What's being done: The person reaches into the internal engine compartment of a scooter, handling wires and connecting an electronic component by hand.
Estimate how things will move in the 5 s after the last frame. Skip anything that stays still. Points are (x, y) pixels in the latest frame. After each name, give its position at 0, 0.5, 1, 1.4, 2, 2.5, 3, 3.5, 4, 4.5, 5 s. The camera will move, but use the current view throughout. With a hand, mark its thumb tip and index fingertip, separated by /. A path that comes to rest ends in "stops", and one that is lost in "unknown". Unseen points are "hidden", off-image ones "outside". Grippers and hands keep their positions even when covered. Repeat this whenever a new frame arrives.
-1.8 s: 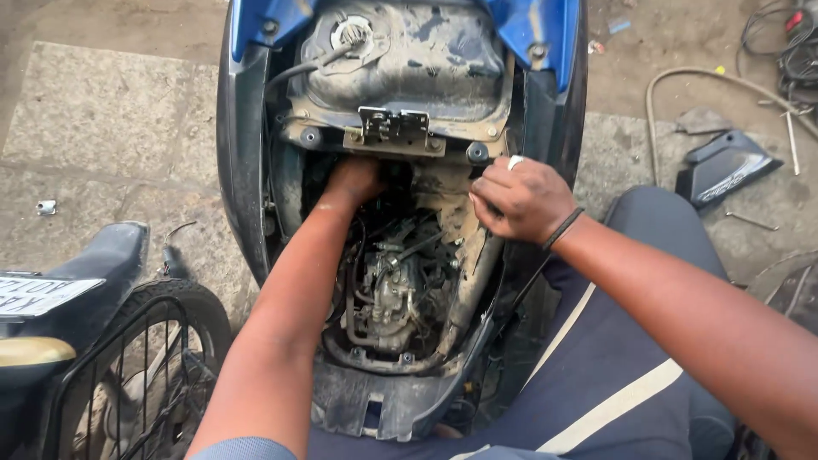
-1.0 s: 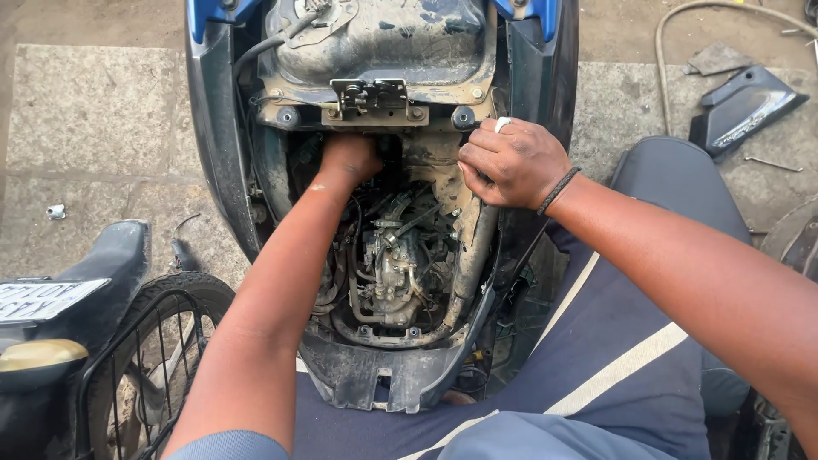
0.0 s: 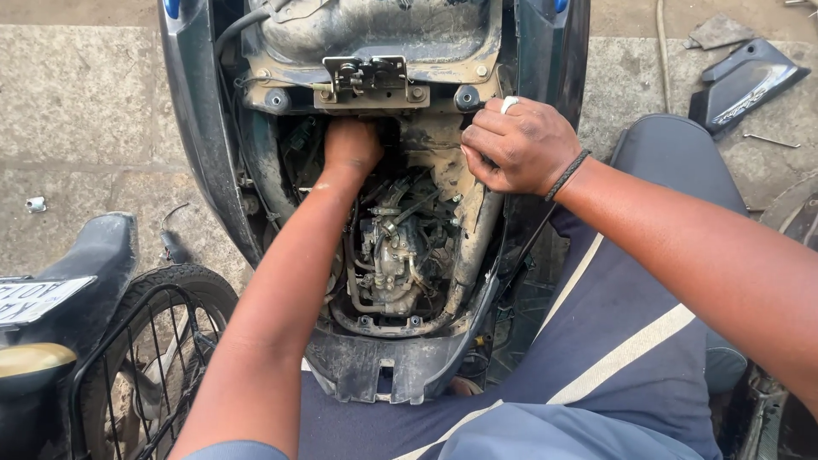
black wire connector: hidden hidden hidden hidden hidden hidden (363, 192) (379, 176) (362, 149) hidden hidden
left hand: (372, 142)/(367, 138) (364, 142)/(358, 136) (366, 138)/(370, 120) (360, 145)/(357, 135) (347, 154)/(336, 150) (366, 150)/(330, 148) (370, 177)/(357, 177) (382, 167)/(370, 172) (371, 149)/(364, 151) (376, 148)/(370, 139) (381, 142)/(381, 138)
right hand: (467, 147)/(474, 143) (468, 148)/(475, 145) (467, 149)/(475, 145) (466, 149)/(474, 144) (455, 151)/(459, 148) (447, 149)/(452, 144) (437, 194)/(419, 175) (355, 117)/(354, 110) (383, 104)/(368, 97) (386, 112)/(373, 129) (391, 107)/(376, 121)

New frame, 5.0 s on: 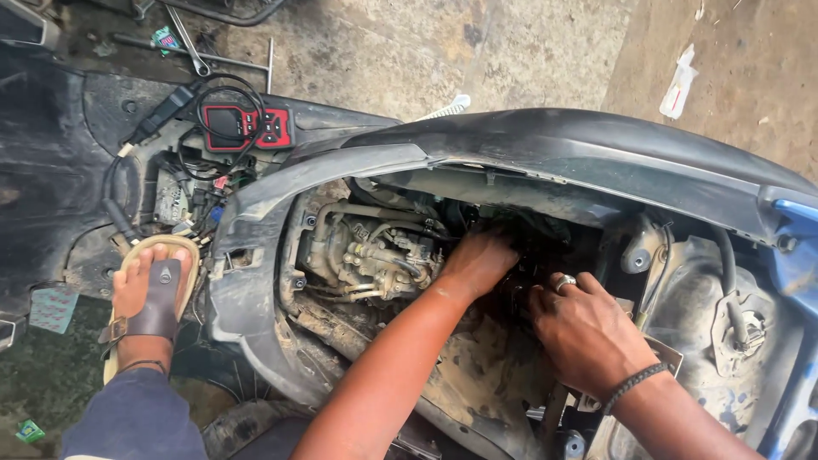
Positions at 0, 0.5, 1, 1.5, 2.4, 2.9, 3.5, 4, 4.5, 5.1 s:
black wire connector: hidden hidden hidden (490, 246) (485, 255) (495, 255) (502, 243) (494, 217) hidden hidden
left hand: (506, 255)/(509, 253) (481, 279)/(490, 235) (485, 244)/(488, 235) (481, 265)/(488, 240) (493, 282)/(492, 258) (491, 271)/(506, 242) (498, 237)/(490, 229) (516, 229)/(498, 214) (537, 233)/(521, 196) (494, 263)/(506, 237)
right hand: (557, 335)/(541, 302) (556, 326)/(544, 313) (537, 322)/(537, 304) (529, 262)/(514, 250) (508, 250)/(514, 246) (577, 370)/(571, 331) outside/(624, 455) outside/(628, 456) outside outside

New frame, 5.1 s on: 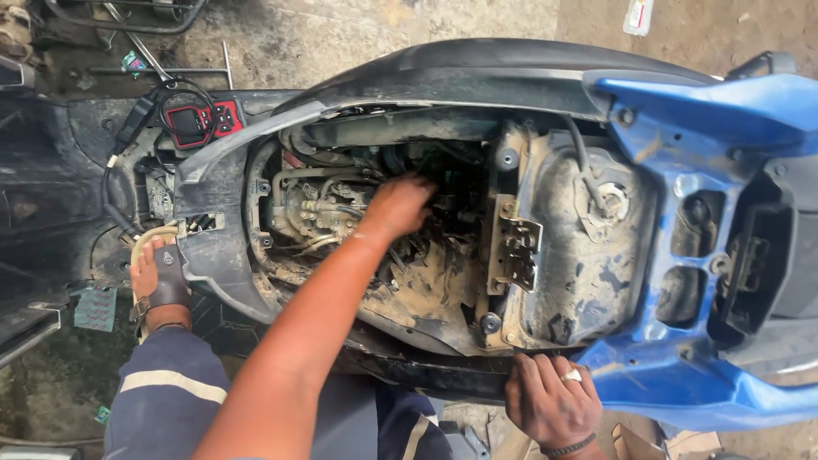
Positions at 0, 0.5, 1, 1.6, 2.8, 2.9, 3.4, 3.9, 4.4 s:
black wire connector: hidden (437, 186) (430, 179) (420, 177) (424, 186) (424, 182) (435, 181) (440, 184) hidden
left hand: (423, 212)/(431, 189) (418, 208)/(433, 191) (417, 204)/(428, 187) (415, 199)/(425, 187) (422, 199)/(423, 188) (423, 196)/(427, 185) (442, 199)/(445, 160) (442, 197)/(449, 179) (444, 191)/(447, 174)
right hand: (518, 370)/(522, 352) (524, 376)/(524, 357) (519, 370)/(520, 351) (511, 369)/(514, 356) (511, 375)/(514, 358) (511, 376)/(514, 359) (511, 367)/(514, 355) (503, 365)/(506, 355) (500, 361)/(505, 351)

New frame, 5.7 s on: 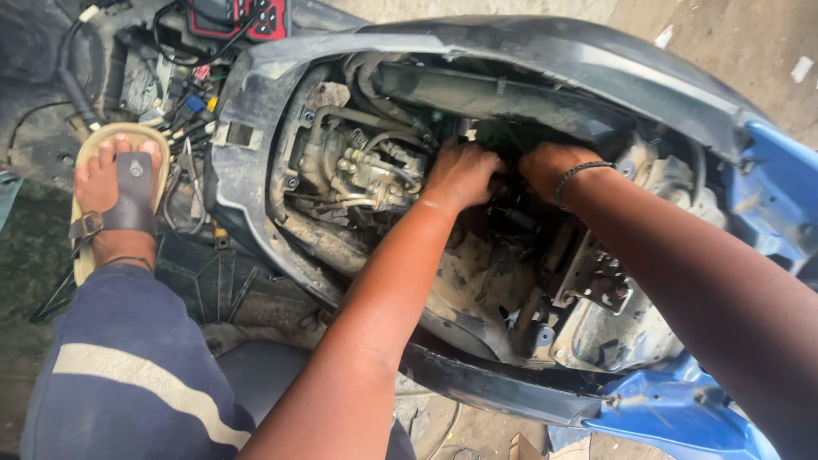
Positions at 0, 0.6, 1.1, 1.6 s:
black wire connector: (504, 175) (507, 172) (497, 211) (501, 203)
left hand: (489, 185)/(499, 173) (499, 184)/(506, 169) (494, 214)/(494, 203) (515, 212)/(485, 191)
right hand: (537, 183)/(534, 183) (532, 171)/(531, 177) (522, 208)/(522, 206) (603, 409)/(614, 389)

